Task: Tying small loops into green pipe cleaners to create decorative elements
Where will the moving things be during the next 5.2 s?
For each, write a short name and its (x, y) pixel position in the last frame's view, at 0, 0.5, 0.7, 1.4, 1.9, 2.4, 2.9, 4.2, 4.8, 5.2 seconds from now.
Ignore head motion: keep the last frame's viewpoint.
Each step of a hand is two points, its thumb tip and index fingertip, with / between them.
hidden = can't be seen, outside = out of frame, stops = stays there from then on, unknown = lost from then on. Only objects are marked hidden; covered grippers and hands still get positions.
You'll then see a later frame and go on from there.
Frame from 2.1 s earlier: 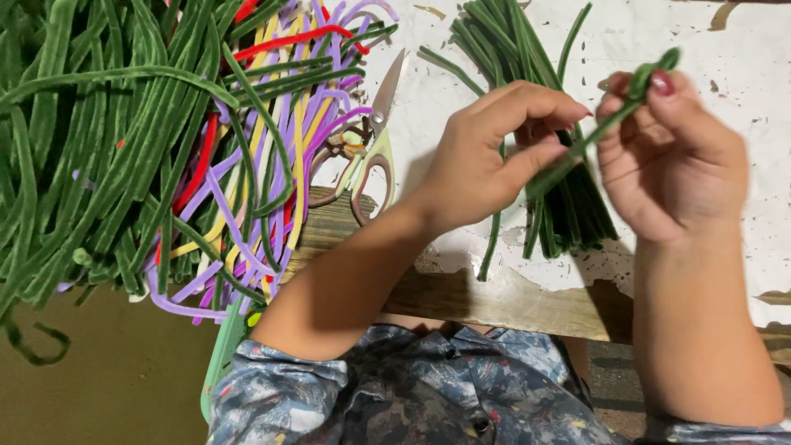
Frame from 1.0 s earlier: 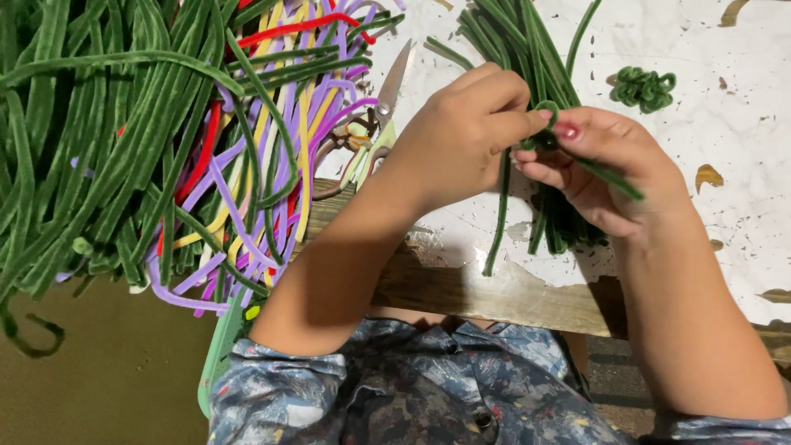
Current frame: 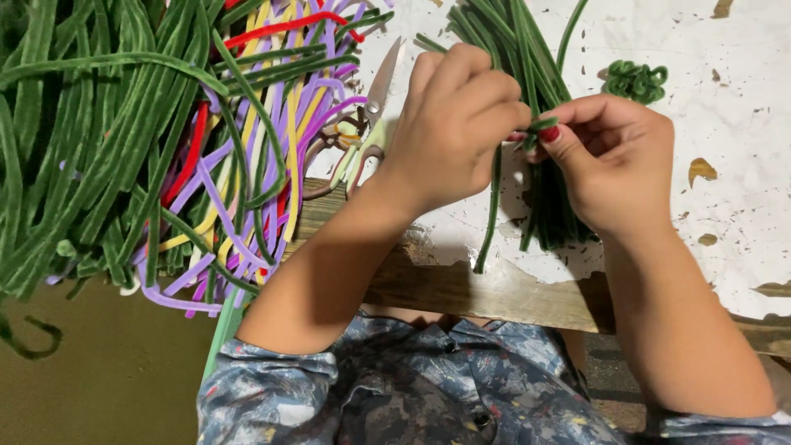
green pipe cleaner: (535, 131) (537, 114) (542, 128) (530, 134) (544, 110) (538, 123) (556, 63) (534, 125) (532, 115) (548, 110)
left hand: (504, 111)/(522, 113) (514, 114)/(533, 95) (531, 120)/(521, 124) (518, 130)/(517, 146) (523, 108)/(529, 114) (523, 115)/(517, 134) (521, 87)/(534, 80) (520, 135)/(522, 132) (507, 115)/(512, 110) (521, 114)/(532, 110)
right hand: (537, 126)/(545, 123) (552, 117)/(558, 110) (549, 130)/(548, 126) (563, 129)/(541, 130) (547, 108)/(554, 104) (552, 111)/(555, 111) (563, 129)/(551, 63) (535, 149)/(529, 136) (541, 117)/(539, 118) (561, 109)/(569, 132)

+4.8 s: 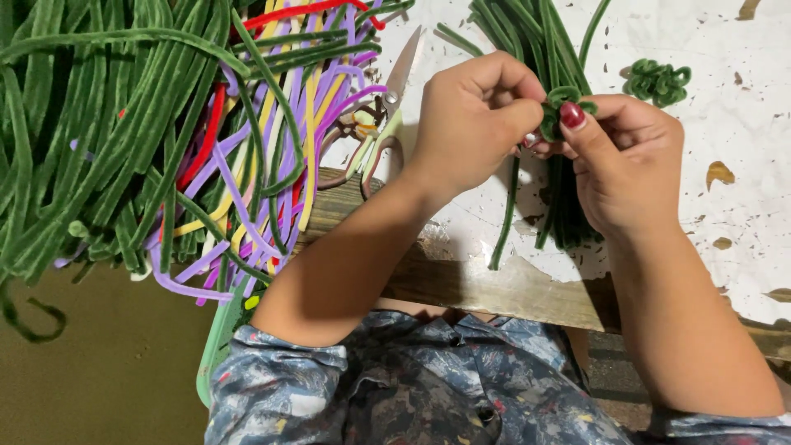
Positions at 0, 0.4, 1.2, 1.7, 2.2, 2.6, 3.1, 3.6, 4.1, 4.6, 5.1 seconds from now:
green pipe cleaner: (560, 111) (578, 107) (592, 107) (570, 123) (577, 92) (580, 98) (572, 96) (557, 131) (579, 100) (639, 74) hidden
green pipe cleaner: (514, 173) (514, 173) (514, 173) (514, 173) (514, 173) (514, 173) (514, 173) (514, 173) (514, 173) (514, 173) (519, 146)
left hand: (534, 110)/(542, 105) (555, 108)/(566, 105) (541, 101)/(573, 113) (549, 137)/(545, 139) (562, 111)/(558, 112) (557, 104)/(557, 109) (544, 95)/(546, 113) (553, 106)/(575, 116) (568, 103)/(575, 96) (513, 129)/(497, 152) (539, 119)/(523, 134)
right hand: (568, 113)/(565, 115) (588, 106)/(594, 130) (596, 103)/(601, 120) (578, 111)/(571, 121) (581, 103)/(589, 88) (578, 105)/(579, 105) (559, 106)/(586, 122) (547, 119)/(554, 120) (562, 112)/(565, 104) (659, 59)/(670, 55) (620, 93)/(586, 80)

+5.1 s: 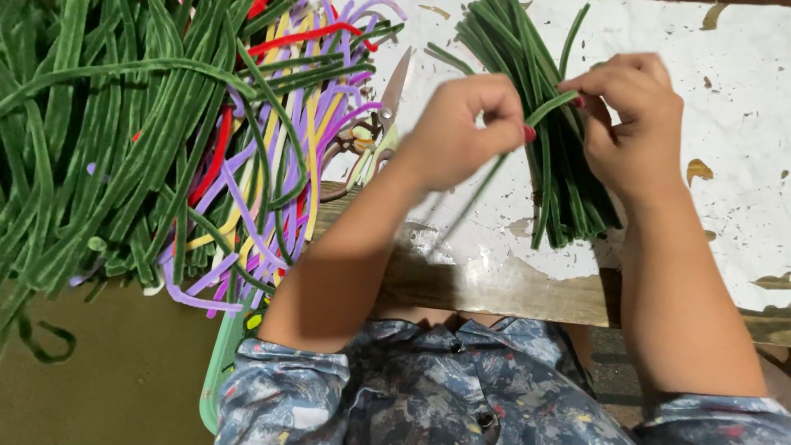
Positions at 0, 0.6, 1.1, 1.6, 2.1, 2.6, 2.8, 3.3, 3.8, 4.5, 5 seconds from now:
green pipe cleaner: (504, 151) (565, 161) (556, 142) (542, 145) (529, 142) (546, 134) (545, 134) (535, 153) (539, 144) (534, 138) (543, 112)
left hand: (523, 126)/(508, 141) (557, 173)/(541, 184) (545, 113)/(558, 109) (537, 122)/(558, 112) (520, 111)/(542, 117) (542, 108)/(562, 99) (528, 103)/(556, 106) (518, 139)/(514, 155) (540, 120)/(536, 129) (542, 121)/(544, 125) (524, 97)/(524, 122)
right hand: (597, 100)/(564, 90) (606, 91)/(598, 52) (560, 133)/(548, 120) (547, 144)/(548, 148) (539, 159)/(537, 150) (562, 125)/(551, 146) (563, 123)/(554, 144) (552, 157)/(541, 163) (550, 151)/(540, 167) (553, 148)/(542, 164) (543, 131)/(538, 126)

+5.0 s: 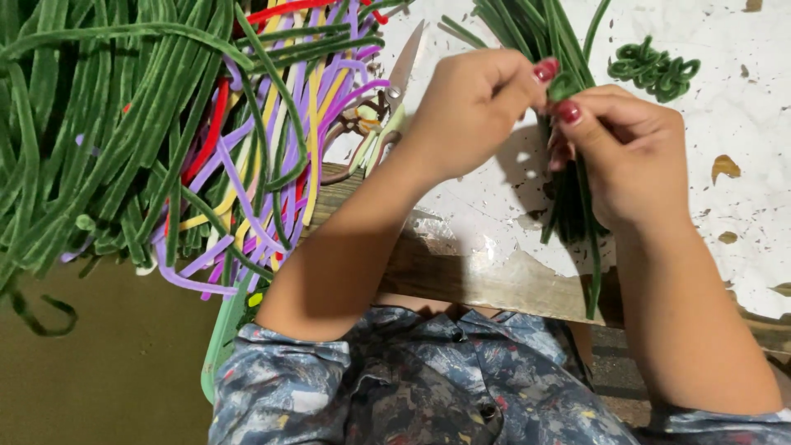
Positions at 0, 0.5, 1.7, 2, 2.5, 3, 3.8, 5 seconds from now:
green pipe cleaner: (565, 99) (599, 99) (561, 128) (576, 115) (576, 110) (583, 110) stops
left hand: (543, 81)/(541, 108) (583, 116)/(605, 112) (526, 120)/(529, 122) (554, 102)/(546, 109) (555, 104)/(570, 106) (573, 108)/(561, 99) (559, 106)/(534, 121) (558, 91)/(565, 100)
right hand: (561, 120)/(555, 114) (614, 77)/(609, 73) (638, 112)/(537, 122) (564, 130)/(559, 125) (575, 123)/(574, 126) (570, 108)/(579, 116) (573, 127)/(581, 140) (574, 112)/(587, 123)

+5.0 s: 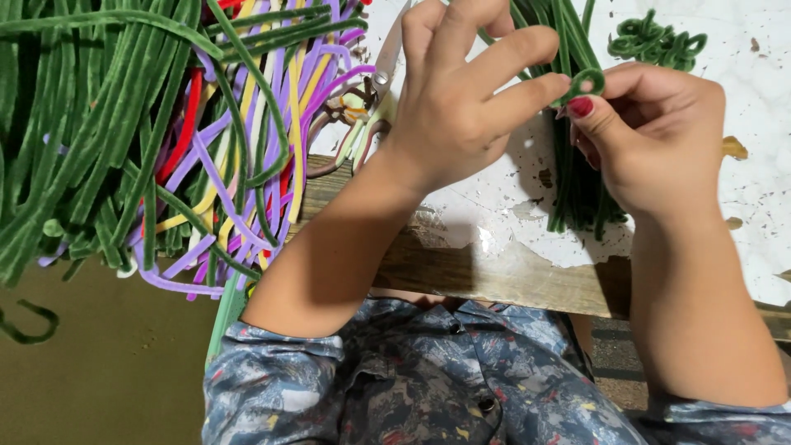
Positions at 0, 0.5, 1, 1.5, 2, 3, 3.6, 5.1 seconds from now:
green pipe cleaner: (582, 89) (574, 71) (569, 118) (586, 84) (582, 100) (563, 102) (577, 94) (574, 80)
left hand: (549, 71)/(558, 80) (552, 68)/(549, 66) (571, 105)/(584, 92) (571, 85)/(576, 61) (556, 89)/(568, 82) (549, 109)/(545, 121) (536, 111)/(551, 109) (555, 58)/(553, 31)
right hand: (570, 93)/(584, 104) (567, 91)/(574, 87) (577, 133)/(580, 131) (589, 105)/(592, 90) (616, 102)/(594, 93) (564, 94)/(579, 97) (568, 100)/(583, 95) (562, 101)/(563, 90)

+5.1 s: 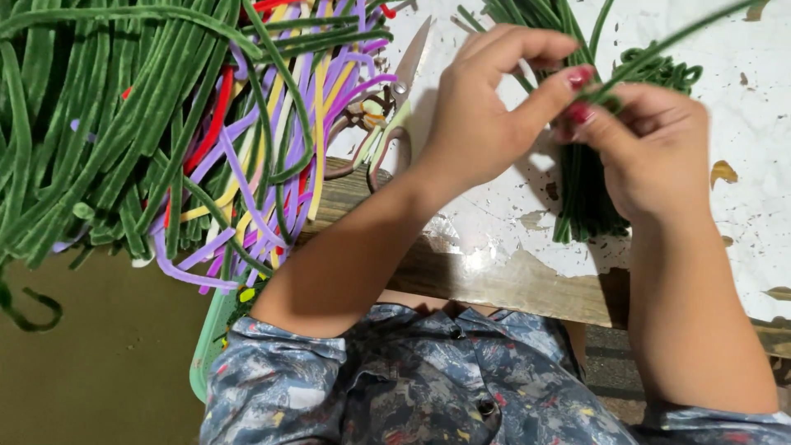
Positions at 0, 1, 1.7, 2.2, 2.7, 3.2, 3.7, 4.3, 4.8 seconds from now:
green pipe cleaner: (591, 99) (581, 109) (598, 106) (613, 102) (579, 120) (596, 97) (590, 118) (585, 103) (612, 96)
left hand: (576, 78)/(575, 53) (556, 120)/(584, 97) (590, 115)/(588, 108) (590, 115)/(600, 100) (555, 126)/(551, 136) (583, 122)/(558, 135) (566, 97)/(553, 119) (586, 110)/(602, 59) (589, 118)/(583, 61)
right hand: (576, 118)/(578, 108) (588, 120)/(584, 99) (598, 119)/(612, 98) (613, 100)/(684, 74) (604, 110)/(669, 116) (592, 104)/(664, 31) (569, 115)/(669, 61) (568, 121)/(654, 51) (617, 92)/(653, 43)

